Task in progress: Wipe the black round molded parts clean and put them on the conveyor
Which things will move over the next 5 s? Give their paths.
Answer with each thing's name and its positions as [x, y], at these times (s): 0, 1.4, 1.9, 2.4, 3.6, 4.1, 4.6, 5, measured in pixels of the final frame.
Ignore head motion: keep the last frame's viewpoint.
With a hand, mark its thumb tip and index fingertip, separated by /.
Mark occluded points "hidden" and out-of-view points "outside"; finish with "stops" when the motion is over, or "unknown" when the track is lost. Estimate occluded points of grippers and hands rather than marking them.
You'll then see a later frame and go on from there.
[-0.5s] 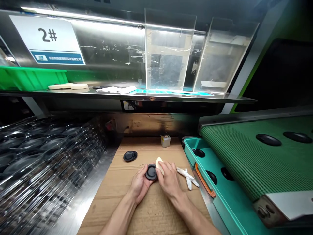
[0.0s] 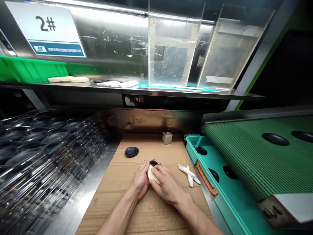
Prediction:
black round molded part: [154, 166] [149, 169] [152, 172] [151, 171] hidden hidden hidden [113, 207]
cream wiping sponge: [152, 174] [168, 164] [168, 165] [168, 165] [170, 161] [169, 160] [168, 158] [167, 157]
black round molded part: [275, 139] [275, 139] [275, 139] [275, 139] [275, 139] [275, 139] [206, 138] [151, 165]
left hand: [151, 162]/[155, 159] [158, 173]/[146, 154] [162, 177]/[150, 156] [161, 176]/[151, 158] unknown
right hand: [154, 181]/[151, 174] [167, 167]/[167, 158] [167, 167]/[168, 159] [166, 168]/[169, 157] [168, 166]/[171, 160] unknown

